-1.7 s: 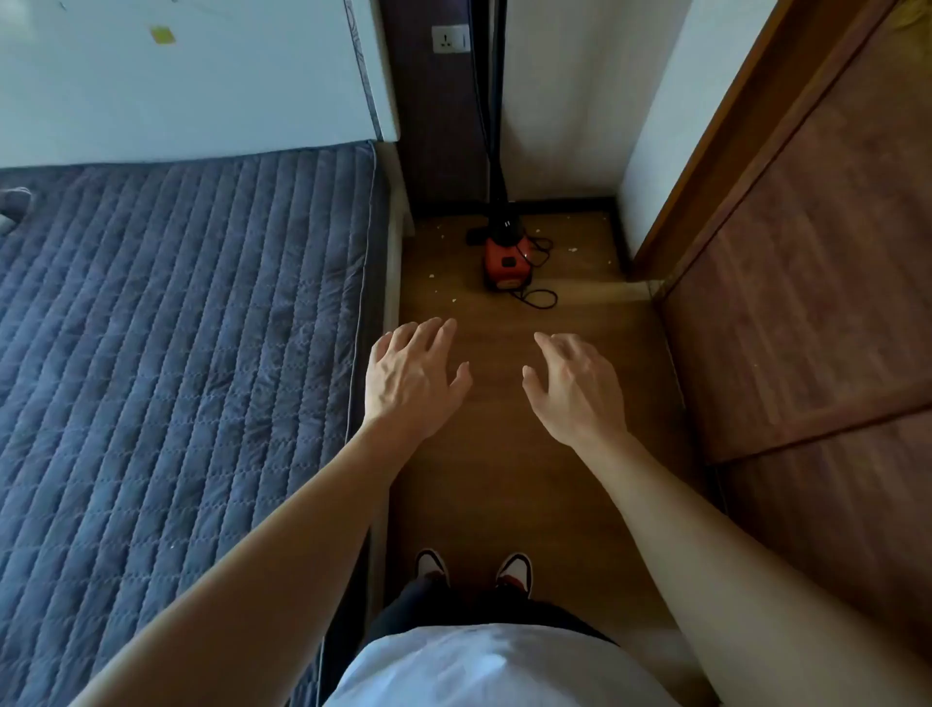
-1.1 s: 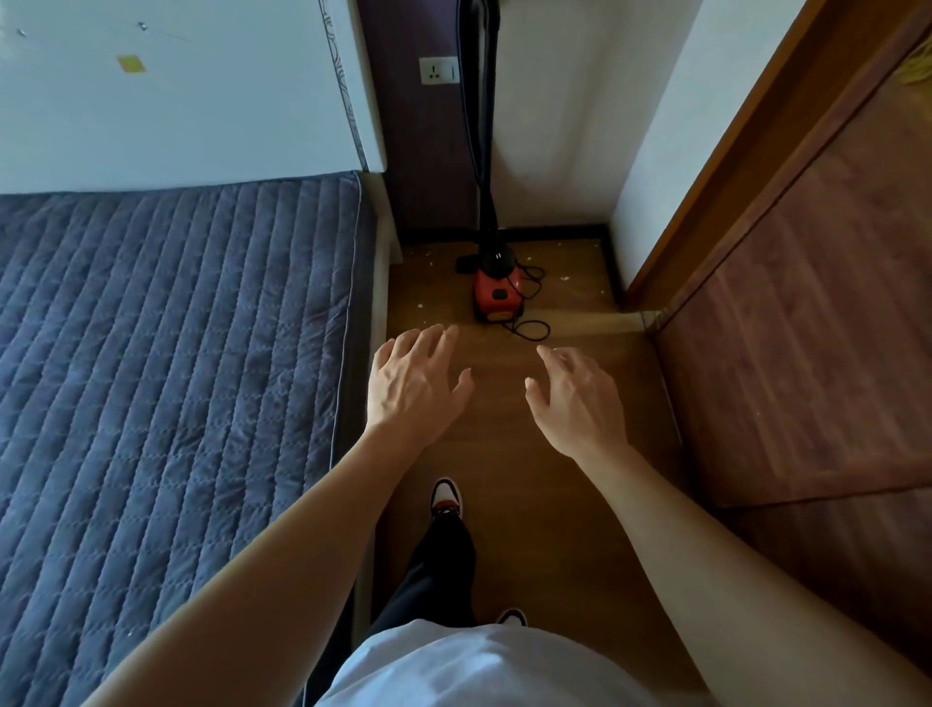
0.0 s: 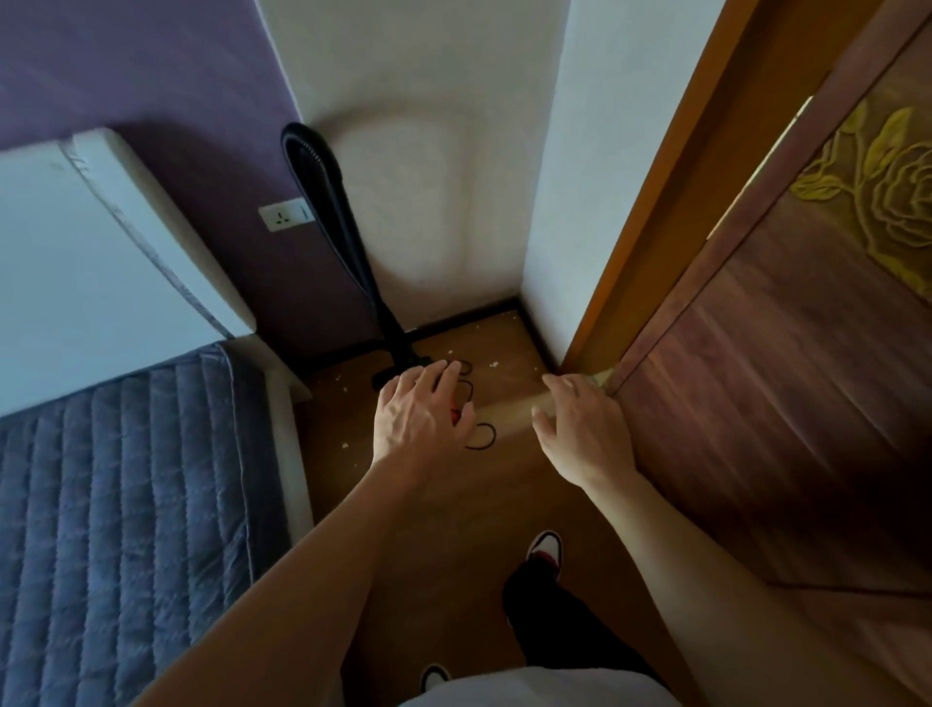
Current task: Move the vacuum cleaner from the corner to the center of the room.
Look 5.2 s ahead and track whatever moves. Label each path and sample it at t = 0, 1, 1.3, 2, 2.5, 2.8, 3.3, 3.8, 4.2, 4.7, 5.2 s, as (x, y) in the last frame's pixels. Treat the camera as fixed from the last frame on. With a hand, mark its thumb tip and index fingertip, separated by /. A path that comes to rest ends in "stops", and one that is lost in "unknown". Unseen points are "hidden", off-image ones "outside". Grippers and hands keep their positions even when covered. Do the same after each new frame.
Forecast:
red and black vacuum cleaner: (454, 413) (454, 413) (454, 413) (454, 413) (454, 413) (454, 413) (424, 408) (423, 403) (424, 404) (423, 402) (404, 382)
left hand: (467, 402)/(450, 365) (440, 241)/(417, 228) (399, 233)/(374, 227) (402, 284)/(374, 294) (411, 330)/(391, 337) (414, 358)/(395, 361) (421, 366)/(403, 369) (413, 363)/(408, 367) (414, 364)/(411, 368) (411, 363)/(409, 369) (388, 330)/(387, 347)
right hand: (535, 408)/(548, 379) (499, 239)/(497, 226) (456, 210)/(453, 196) (440, 241)/(431, 233) (424, 289)/(415, 281) (405, 316)/(399, 308) (382, 333)/(379, 318) (370, 328)/(375, 329) (370, 330)/(376, 331) (366, 327)/(373, 327) (328, 278)/(342, 280)

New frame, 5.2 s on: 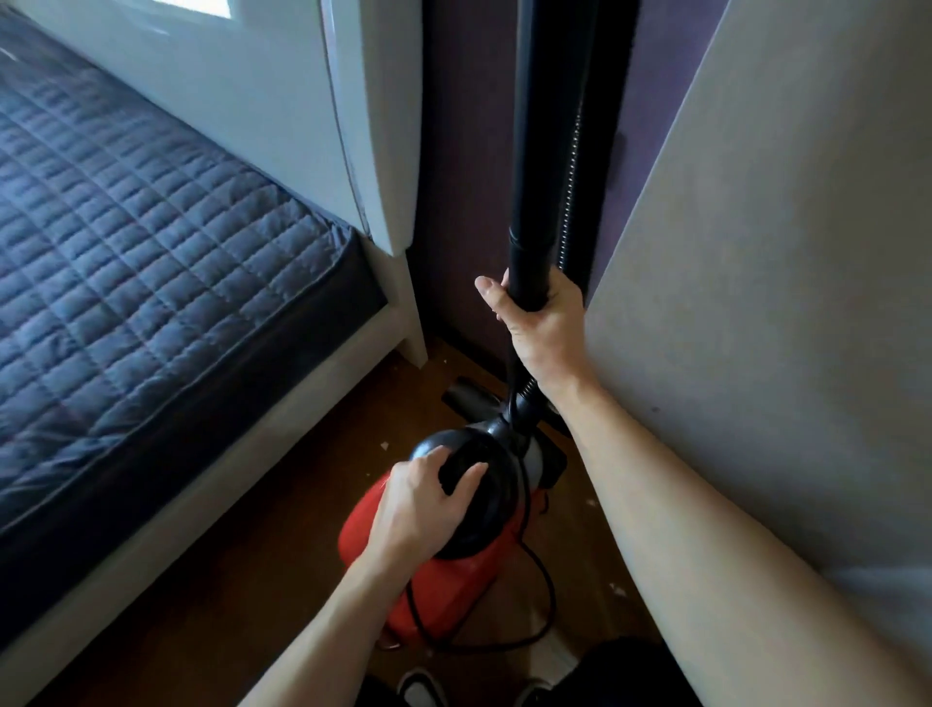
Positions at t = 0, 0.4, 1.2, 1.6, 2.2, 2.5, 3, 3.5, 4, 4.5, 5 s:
left hand: (479, 461)/(456, 475) (355, 337)/(287, 410) unknown
right hand: (483, 285)/(506, 310) outside unknown

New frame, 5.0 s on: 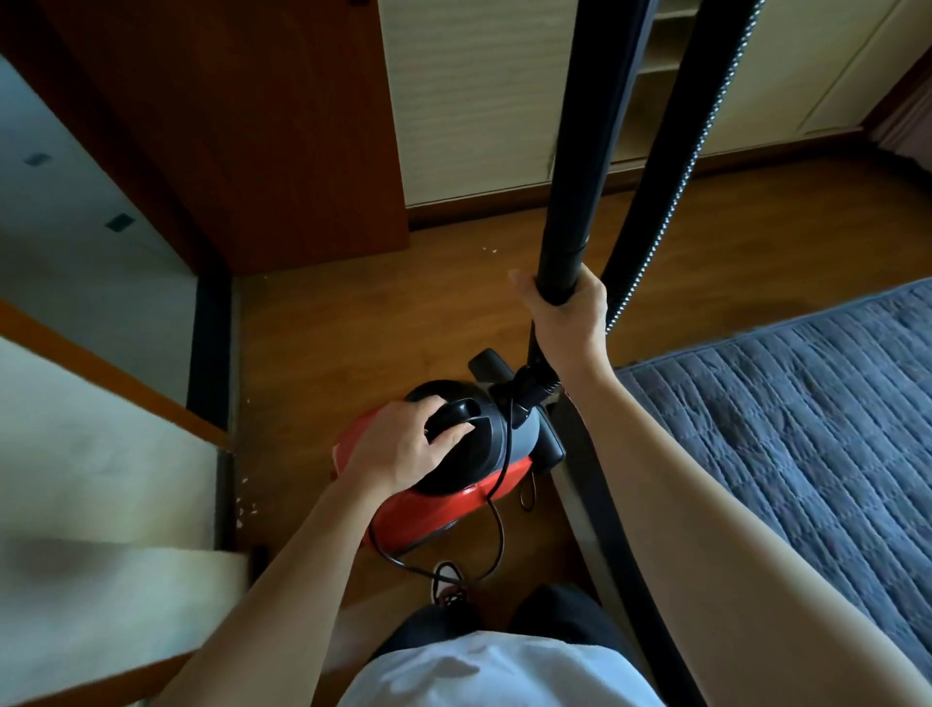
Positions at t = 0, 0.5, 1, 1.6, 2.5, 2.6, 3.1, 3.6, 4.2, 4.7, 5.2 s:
red and black vacuum cleaner: (437, 464) (427, 322) (474, 184) (498, 102) (614, 24) (640, 26) (759, 13) (820, 13) outside outside outside
left hand: (467, 421)/(449, 420) (448, 284)/(440, 296) (496, 162)/(486, 176) (512, 87)/(511, 93) (637, 22)/(631, 31) (661, 23)/(654, 34) (779, 15)/(772, 20) (846, 13)/(837, 18) outside/(900, 8) outside outside
right hand: (516, 274)/(537, 296) (491, 167)/(510, 188) (535, 57)/(549, 88) (556, 0)/(571, 26) outside outside outside outside outside outside outside

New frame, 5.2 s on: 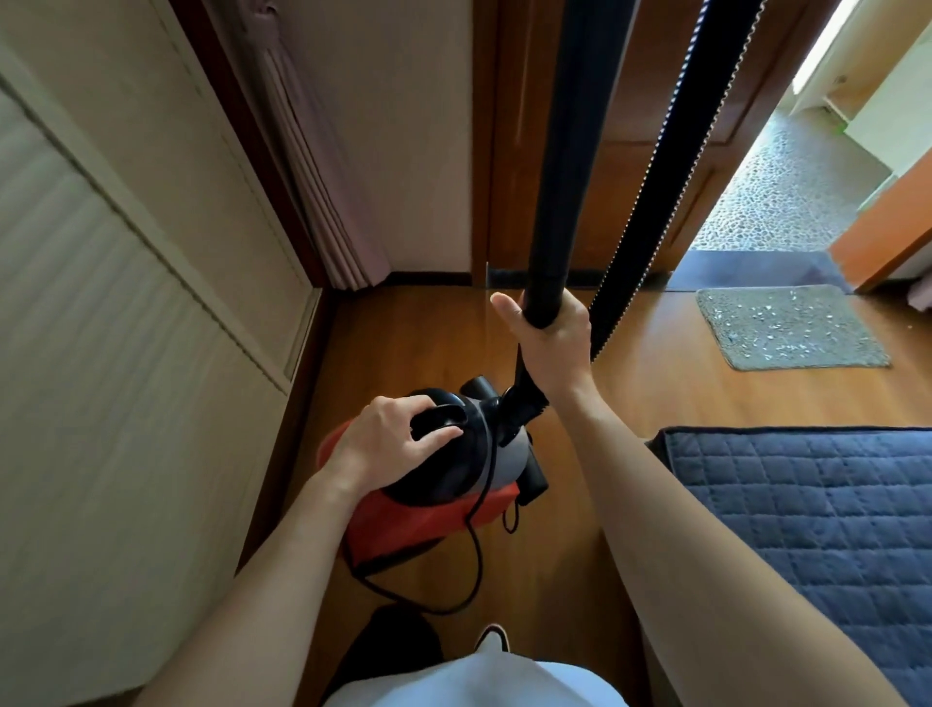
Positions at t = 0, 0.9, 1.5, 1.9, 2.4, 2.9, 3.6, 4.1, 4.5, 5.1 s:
red and black vacuum cleaner: (422, 477) (445, 226) (561, 185) (685, 161) (800, 151) (903, 133) outside outside outside outside
left hand: (456, 426)/(444, 416) (477, 211)/(470, 213) (591, 178)/(587, 178) (715, 162)/(710, 161) (840, 148)/(833, 155) outside outside outside outside outside
right hand: (499, 298)/(524, 321) (517, 129)/(532, 146) (654, 102)/(663, 135) (800, 102)/(814, 113) outside outside outside outside outside outside

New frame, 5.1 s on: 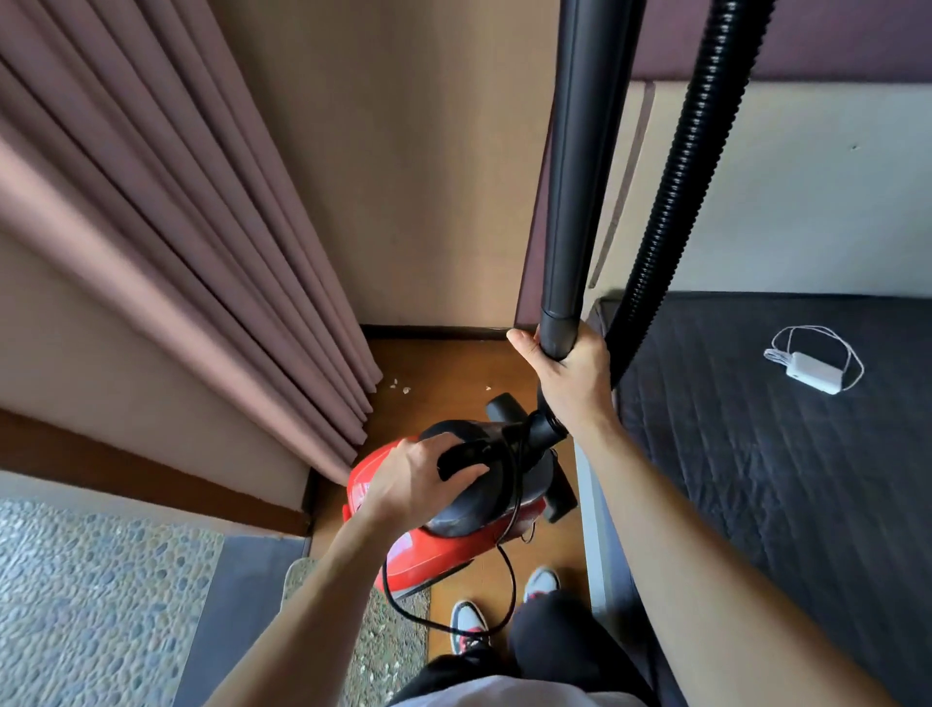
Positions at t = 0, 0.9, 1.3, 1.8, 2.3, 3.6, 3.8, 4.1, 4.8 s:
red and black vacuum cleaner: (451, 501) (467, 337) (451, 337) (451, 372) (458, 398) stops
left hand: (480, 464)/(468, 454) (486, 295)/(472, 294) (474, 299)/(457, 302) (466, 342)/(455, 342) (462, 371)/(457, 377) (469, 371)/(463, 377) (471, 376)/(466, 378) (472, 384)/(467, 380) (453, 356)/(454, 350)
right hand: (515, 330)/(537, 352) (497, 192)/(521, 187) (472, 205)/(483, 209) (452, 262)/(461, 271) (433, 321)/(441, 321) (422, 318)/(429, 315) (422, 322)/(432, 320) (432, 326)/(438, 313) (453, 374)/(455, 356)

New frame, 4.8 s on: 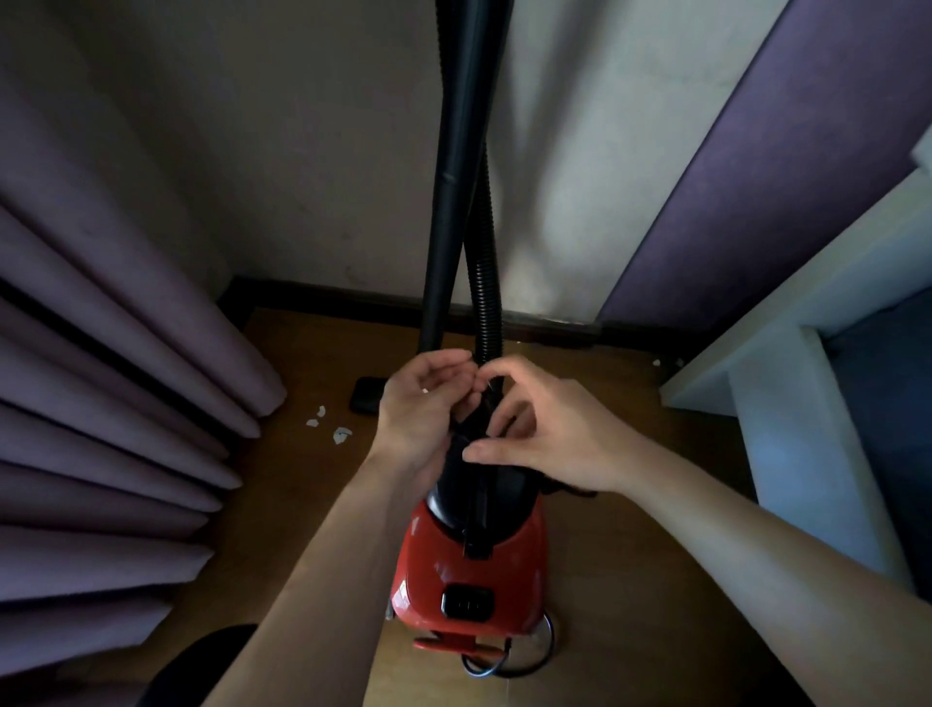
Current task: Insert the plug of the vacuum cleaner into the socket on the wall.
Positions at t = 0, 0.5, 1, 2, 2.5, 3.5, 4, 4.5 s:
black power plug with cord: (481, 391) (519, 408) (656, 294) outside outside outside outside outside
left hand: (467, 380)/(470, 358) (456, 331)/(463, 327) (459, 369)/(465, 366) outside outside outside outside outside
right hand: (463, 453)/(473, 379) (535, 424)/(526, 412) (664, 306)/(657, 291) outside outside outside outside outside

